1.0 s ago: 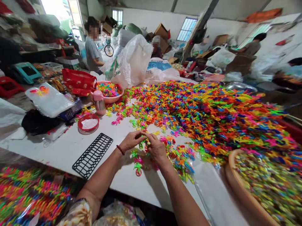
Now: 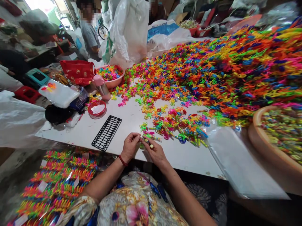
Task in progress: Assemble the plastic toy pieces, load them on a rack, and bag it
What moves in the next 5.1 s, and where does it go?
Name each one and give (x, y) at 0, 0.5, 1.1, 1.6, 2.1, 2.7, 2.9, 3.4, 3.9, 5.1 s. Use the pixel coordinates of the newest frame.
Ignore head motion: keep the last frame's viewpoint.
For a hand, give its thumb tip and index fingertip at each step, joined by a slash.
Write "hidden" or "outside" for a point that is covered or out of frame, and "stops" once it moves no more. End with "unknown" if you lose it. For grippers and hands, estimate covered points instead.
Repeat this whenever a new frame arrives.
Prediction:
small yellowish candy tubes: (149, 144) (157, 147) (152, 150) (155, 149) (155, 153) (169, 138) (177, 135) (154, 136) (154, 140) (155, 146)
green toy bicycle with pink wheel: (142, 138) (141, 134) (141, 137) (143, 147) (146, 147) (145, 124) stops
pink toy bicycle: (122, 104) (122, 104) (122, 104) (122, 104) (122, 104) (122, 104) (124, 100) (138, 126) (147, 144) (150, 141)
left hand: (140, 136)/(141, 137) (144, 139)/(141, 132) (142, 137)/(140, 135) (144, 137)/(143, 141) (146, 139)/(144, 144) (141, 117)/(140, 121) (129, 104)/(126, 103) (141, 120)/(138, 124) (150, 135)/(148, 140) (150, 136)/(148, 141)
right hand: (144, 142)/(141, 137) (151, 143)/(150, 141) (148, 147)/(146, 143) (149, 147)/(147, 144) (150, 150)/(145, 146) (166, 138)/(163, 131) (176, 133)/(175, 127) (153, 138)/(151, 134) (152, 142)/(153, 141) (152, 143)/(150, 143)

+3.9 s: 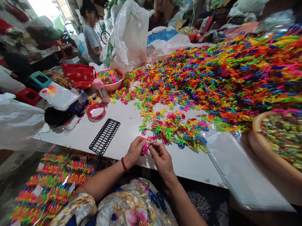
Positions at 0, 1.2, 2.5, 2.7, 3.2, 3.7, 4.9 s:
yellow toy bicycle: hidden (116, 98) (129, 103) (131, 105) (136, 118) (133, 142) (138, 147)
left hand: (147, 139)/(145, 144) (148, 140)/(146, 145) (132, 108)/(129, 107) (134, 106)/(130, 107) (140, 111)/(139, 112) (139, 132)/(141, 133) (142, 137)/(141, 141)
right hand: (149, 147)/(150, 145) (150, 148)/(147, 147) (200, 113)/(200, 114) (188, 107)/(190, 108) (158, 130)/(155, 127) (144, 142)/(144, 141) (145, 150)/(144, 147)

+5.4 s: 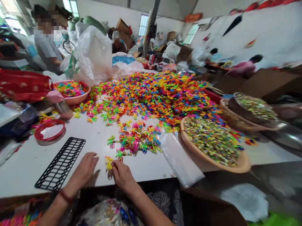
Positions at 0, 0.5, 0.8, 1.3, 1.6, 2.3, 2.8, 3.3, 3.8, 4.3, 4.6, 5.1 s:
black plastic rack: (61, 163) (82, 153) (102, 152) (100, 154) (103, 152) (104, 152) (103, 152) (102, 155) (102, 160) stops
green toy bicycle with pink wheel: (111, 142) (111, 142) (111, 142) (111, 142) (111, 142) (111, 142) (111, 142) (111, 142) (111, 142) (130, 152) (135, 156) (109, 153)
yellow toy bicycle: (109, 164) (122, 133) (120, 140) (115, 143) (90, 153) (80, 159) (83, 158) (81, 162) (77, 160) stops
left hand: (95, 160)/(97, 156) (88, 158)/(81, 150) (109, 161)/(102, 146) (96, 174)/(85, 156) (94, 175)/(77, 153) (92, 174)/(73, 154) (88, 155)/(86, 148) (91, 157)/(84, 145) (84, 161)/(78, 149) (82, 161)/(82, 148) (83, 160)/(77, 147) (82, 162)/(76, 147)
right hand: (114, 168)/(109, 166) (122, 135)/(119, 136) (119, 146)/(119, 144) (109, 150)/(110, 149) (85, 159)/(88, 157) (83, 161)/(79, 163) (85, 161)/(83, 163) (122, 140)/(121, 138) (132, 156)/(130, 154) (137, 154)/(137, 152) (142, 153)/(141, 150) (101, 155)/(103, 153)

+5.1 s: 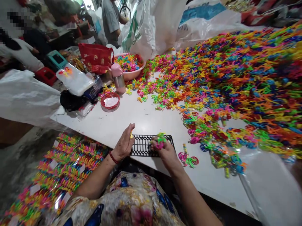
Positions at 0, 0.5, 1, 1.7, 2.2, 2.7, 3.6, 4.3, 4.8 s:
black plastic rack: (150, 146) (155, 146) (157, 146) stops
green toy bicycle with pink wheel: (159, 141) (138, 136) (138, 141) hidden hidden hidden hidden hidden hidden
green toy bicycle with red wheel: (190, 161) (190, 161) (190, 161) (177, 148) (144, 137) (143, 139) hidden hidden hidden
magenta toy bicycle: hidden hidden hidden hidden hidden hidden (180, 134) (167, 128) (163, 136)
green toy bicycle: hidden hidden hidden hidden hidden hidden (175, 127) (160, 131) (154, 125)
left hand: (134, 139)/(131, 125) (137, 142)/(133, 127) (140, 145)/(142, 132) (141, 142)/(145, 131) (139, 141)/(142, 128) (141, 143)/(147, 133) (144, 144)/(151, 135) (144, 144)/(149, 132) (142, 143)/(148, 131)
right hand: (153, 141)/(153, 139) (139, 140)/(136, 139) (144, 144)/(139, 138) (182, 150)/(177, 148) (142, 137)/(140, 138) (141, 140)/(138, 139) (181, 138)/(179, 134) (168, 131)/(166, 130) (154, 134)/(154, 136)

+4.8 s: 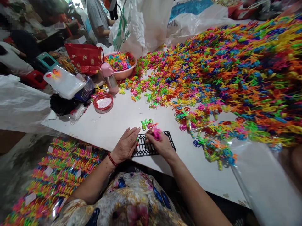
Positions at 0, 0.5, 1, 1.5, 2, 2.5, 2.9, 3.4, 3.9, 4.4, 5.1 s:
black plastic rack: (152, 144) (152, 143) (152, 144) (152, 144) (153, 143) (153, 142) (155, 142) (157, 142) stops
magenta toy bicycle: (156, 134) (141, 138) (139, 142) (139, 142) (139, 142) (140, 141) (142, 141) (143, 142) stops
green toy bicycle: (147, 124) (147, 124) (147, 124) (150, 124) (145, 134) (145, 137) (145, 137) (149, 134) (148, 134) (151, 133) (148, 131)
left hand: (135, 143)/(140, 131) (135, 142)/(140, 130) (141, 146)/(144, 132) (140, 143)/(146, 132) (138, 142)/(143, 130) (139, 142)/(144, 130) (140, 144)/(146, 131) (144, 147)/(148, 131) stops
right hand: (147, 133)/(148, 134) (141, 138)/(137, 139) (146, 130)/(145, 127) (148, 130)/(149, 128) (141, 136)/(141, 134) (145, 140)/(141, 138) (147, 140)/(141, 138) (146, 136)/(144, 135) (148, 138)/(143, 137) (147, 137)/(146, 137) (147, 138)/(146, 139)

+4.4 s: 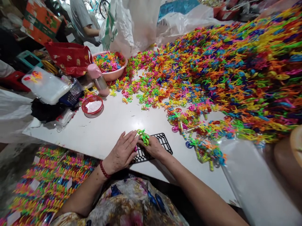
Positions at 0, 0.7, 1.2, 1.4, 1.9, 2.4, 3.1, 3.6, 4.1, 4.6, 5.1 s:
green toy bicycle: (143, 137) (140, 135) (139, 142) (138, 144) (139, 144) (157, 128) (148, 128) stops
right hand: (139, 141)/(138, 141) (139, 141)/(139, 143) (139, 143)/(137, 144) (139, 143)/(137, 145) (139, 147)/(136, 142) (154, 134)/(157, 130) (136, 144)/(134, 145) (137, 142)/(135, 140) (136, 140)/(134, 141) (138, 139)/(137, 143) (153, 134)/(152, 132)

